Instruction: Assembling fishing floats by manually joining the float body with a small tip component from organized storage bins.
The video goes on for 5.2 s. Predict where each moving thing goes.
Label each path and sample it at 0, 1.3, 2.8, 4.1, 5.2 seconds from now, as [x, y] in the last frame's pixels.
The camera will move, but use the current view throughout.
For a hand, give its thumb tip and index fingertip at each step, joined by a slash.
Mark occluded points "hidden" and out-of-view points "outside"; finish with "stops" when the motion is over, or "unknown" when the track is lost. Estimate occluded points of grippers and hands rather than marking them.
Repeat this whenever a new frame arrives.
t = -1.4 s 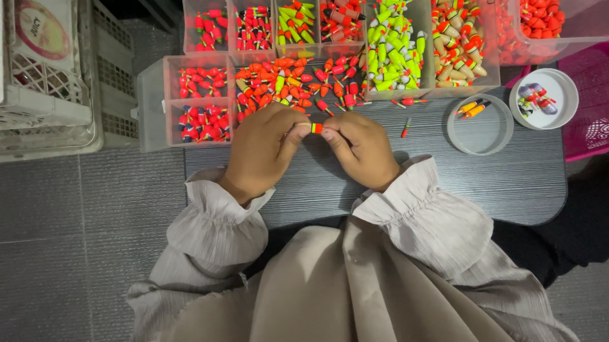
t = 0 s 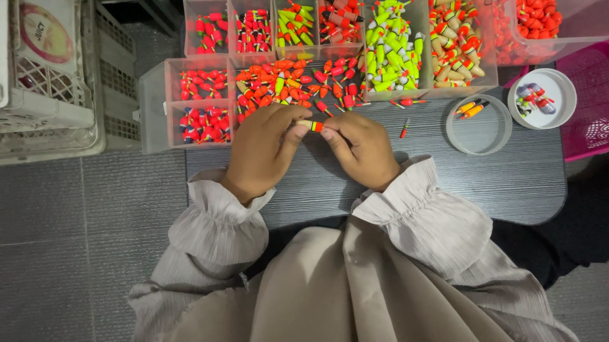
left hand: [306, 125]/[311, 117] [304, 129]/[306, 117] [316, 122]/[314, 112] [264, 105]/[266, 90] [317, 115]/[311, 115]
right hand: [326, 129]/[319, 127] [326, 118]/[331, 105] [323, 119]/[316, 121] [319, 116]/[315, 108] [318, 122]/[320, 122]

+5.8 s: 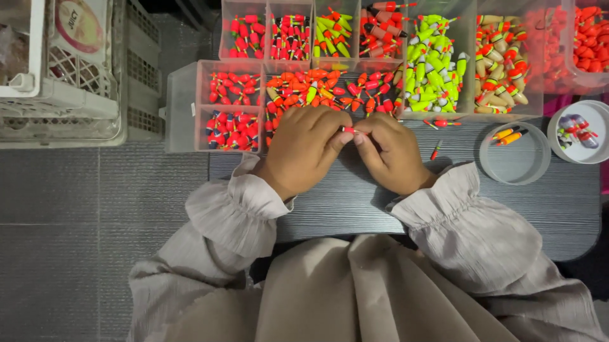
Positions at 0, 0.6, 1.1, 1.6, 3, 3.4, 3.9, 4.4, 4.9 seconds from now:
left hand: [350, 134]/[351, 126] [347, 131]/[347, 123] [344, 129]/[343, 121] [336, 132]/[340, 115] [336, 172]/[329, 173] [337, 169]/[332, 167] [328, 164]/[328, 168] [338, 170]/[337, 165] [337, 168]/[338, 157]
right hand: [358, 135]/[352, 133] [359, 132]/[353, 129] [357, 134]/[351, 130] [350, 135]/[346, 130] [343, 182]/[339, 178] [347, 175]/[341, 175] [345, 177]/[340, 174] [347, 175]/[340, 171] [349, 172]/[342, 168]

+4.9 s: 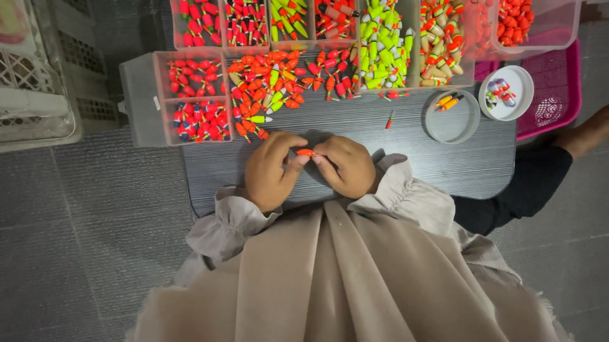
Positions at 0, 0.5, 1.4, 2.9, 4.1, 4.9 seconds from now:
red float with thin stem: [392, 95] [392, 95] [394, 101] [313, 157] [313, 158] hidden
left hand: [307, 154]/[306, 143] [307, 150]/[306, 133] [309, 149]/[312, 138] [313, 159]/[311, 154] [310, 159]/[310, 155] [183, 99]/[172, 93]
right hand: [317, 155]/[310, 151] [533, 27]/[569, 2] [400, 106]/[406, 97] [322, 159]/[320, 154] [322, 161]/[319, 157] [275, 153]/[277, 139]

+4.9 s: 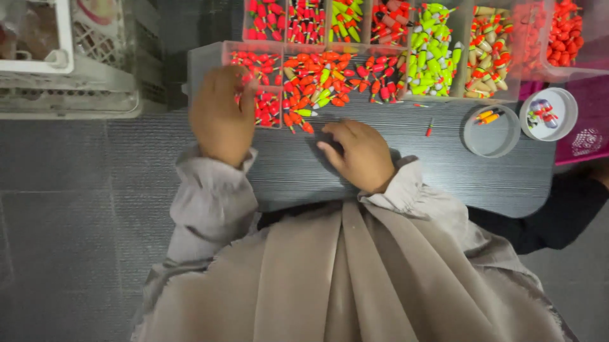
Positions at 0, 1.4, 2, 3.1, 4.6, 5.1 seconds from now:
orange oval float: hidden [344, 140] [345, 140] [411, 109] hidden hidden
left hand: [254, 80]/[244, 75] [336, 137]/[334, 141] [336, 136]/[335, 141] [338, 136]/[338, 132] [331, 129]/[332, 132] [330, 129]/[332, 134]
right hand: [321, 143]/[325, 130] [341, 147]/[347, 131] [344, 143]/[345, 133] [408, 112]/[416, 106] [335, 136]/[335, 129] [334, 136]/[337, 125]

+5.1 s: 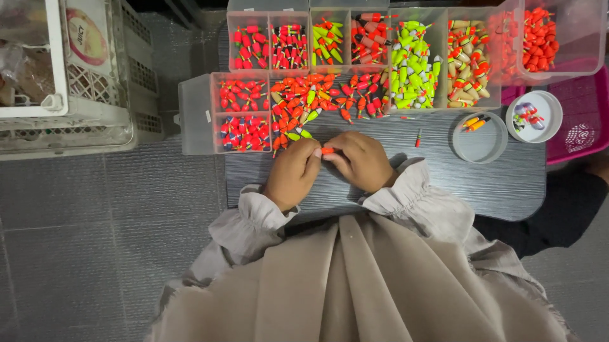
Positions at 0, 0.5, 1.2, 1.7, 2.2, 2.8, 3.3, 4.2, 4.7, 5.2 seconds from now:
orange oval float: [327, 151] [328, 150] [328, 149] [328, 151] [358, 131] hidden hidden hidden hidden hidden
right hand: [324, 154]/[325, 144] [326, 158]/[327, 141] [325, 159]/[325, 136] [324, 156]/[323, 145] [355, 136]/[360, 126] [356, 124]/[355, 109] [327, 148]/[325, 140] stops

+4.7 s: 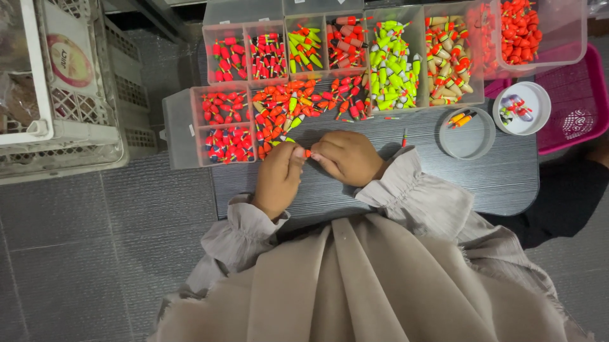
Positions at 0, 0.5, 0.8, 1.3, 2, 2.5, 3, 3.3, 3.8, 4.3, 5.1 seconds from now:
slim yellow-orange float with black tip: hidden hidden hidden hidden hidden [313, 157] [319, 162] [320, 162] [319, 163] [321, 164] [459, 137]
left hand: [299, 148]/[303, 157] [302, 148]/[304, 153] [301, 148]/[305, 151] [309, 155]/[305, 141] [306, 155]/[306, 145] [304, 153]/[306, 155] [308, 160]/[309, 166] [308, 159]/[309, 167] [307, 160]/[309, 166] [308, 160]/[309, 166] [305, 143]/[297, 129]
right hand: [314, 155]/[313, 152] [313, 154]/[311, 150] [314, 153]/[311, 149] [325, 153]/[324, 145] [317, 115]/[322, 101] [323, 165]/[323, 156] [326, 166]/[326, 160] [325, 166]/[326, 159] [325, 165]/[327, 161] [324, 167]/[327, 161] [457, 144]/[463, 142]

